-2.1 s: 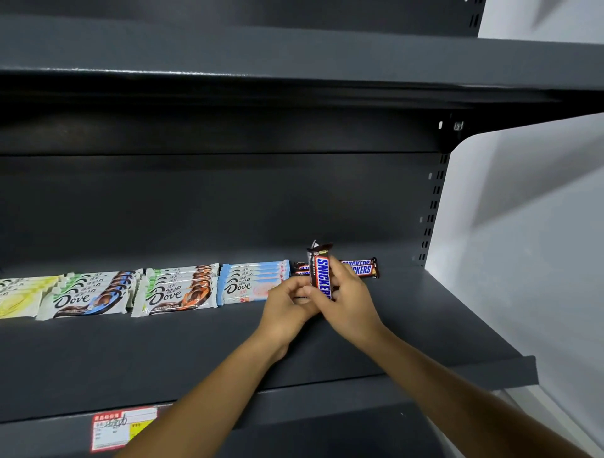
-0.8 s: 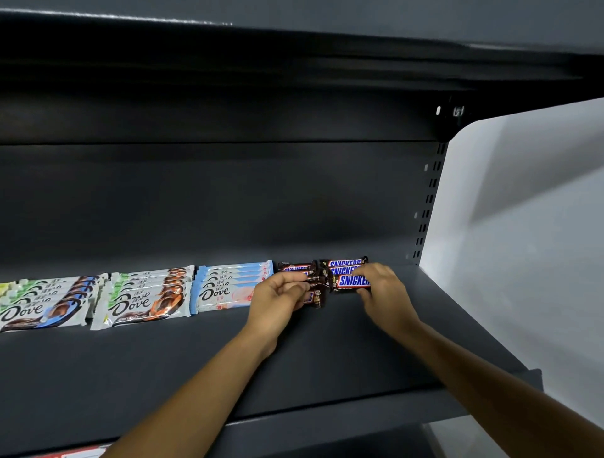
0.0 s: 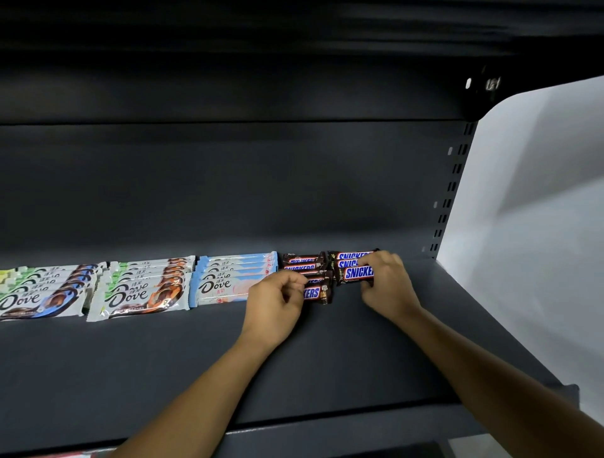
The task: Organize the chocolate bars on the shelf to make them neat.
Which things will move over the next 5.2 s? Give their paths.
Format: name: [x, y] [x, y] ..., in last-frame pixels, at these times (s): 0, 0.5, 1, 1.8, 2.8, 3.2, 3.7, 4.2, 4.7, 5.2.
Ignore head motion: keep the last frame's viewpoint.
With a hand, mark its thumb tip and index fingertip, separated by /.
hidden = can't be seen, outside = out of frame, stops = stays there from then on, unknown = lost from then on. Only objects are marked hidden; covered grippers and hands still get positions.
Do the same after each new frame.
small Snickers bar: hidden hidden hidden hidden [147, 428] [147, 428] [155, 428] outside outside outside
left hand: [297, 287]/[308, 285] [301, 298]/[312, 295] [285, 294]/[293, 286] [164, 444]/[188, 399] outside outside outside/[132, 452] outside outside outside
right hand: [364, 280]/[361, 260] [357, 279]/[358, 261] [361, 281]/[360, 262] [235, 442]/[229, 416] outside [164, 444]/[167, 423] [158, 442]/[160, 428] outside outside outside

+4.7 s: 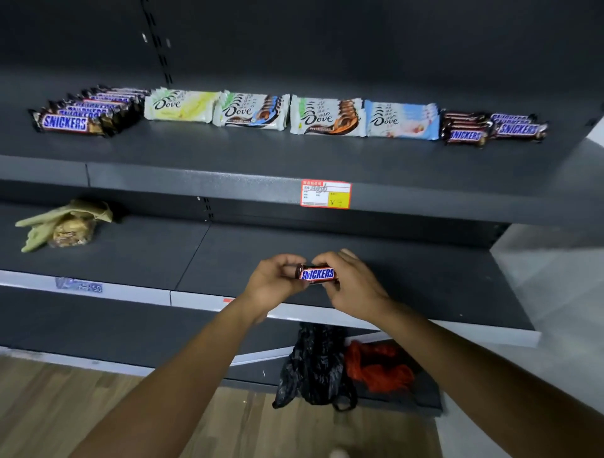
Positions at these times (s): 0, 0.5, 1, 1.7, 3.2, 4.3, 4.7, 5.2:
small Snickers bar: [318, 274] [381, 235] [456, 156] [482, 136] [473, 142] stops
left hand: [305, 284]/[307, 265] [356, 231]/[363, 220] [421, 157]/[436, 143] [455, 131]/[459, 132] [448, 123]/[453, 122] [443, 114]/[453, 104] [444, 118]/[454, 111] [440, 122]/[454, 112]
right hand: [329, 279]/[315, 262] [378, 242]/[377, 218] [451, 168]/[452, 144] [489, 148]/[480, 129] [499, 125]/[483, 123] [496, 121]/[485, 109] [482, 122]/[473, 113] [478, 122]/[466, 114]

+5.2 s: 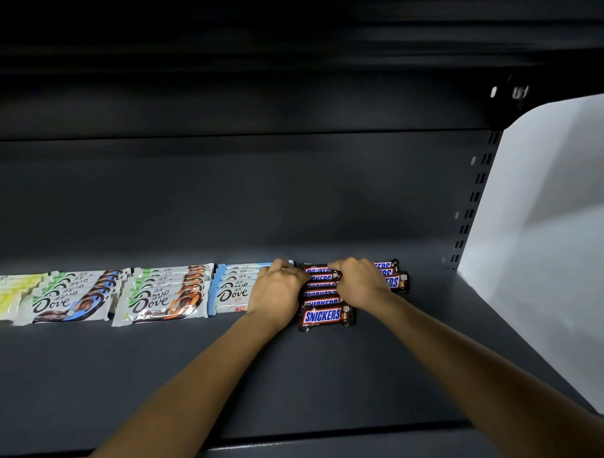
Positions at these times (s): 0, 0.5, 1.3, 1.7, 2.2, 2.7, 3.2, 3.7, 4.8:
medium Snickers bar: [393, 281] [393, 281] [393, 281] [378, 283] [377, 283] [366, 284] [375, 284] [375, 284] hidden
left hand: [296, 285]/[312, 270] [322, 316]/[312, 292] [328, 310]/[319, 290] [368, 291]/[362, 279] [357, 281]/[361, 276] [339, 271]/[343, 263] [223, 284]/[234, 264] [117, 317]/[135, 300] outside
right hand: [337, 279]/[327, 267] [332, 298]/[336, 281] [347, 298]/[346, 284] [395, 284]/[385, 270] [394, 276]/[382, 270] [371, 275]/[361, 265] [250, 286]/[247, 275] [148, 311]/[149, 300] outside

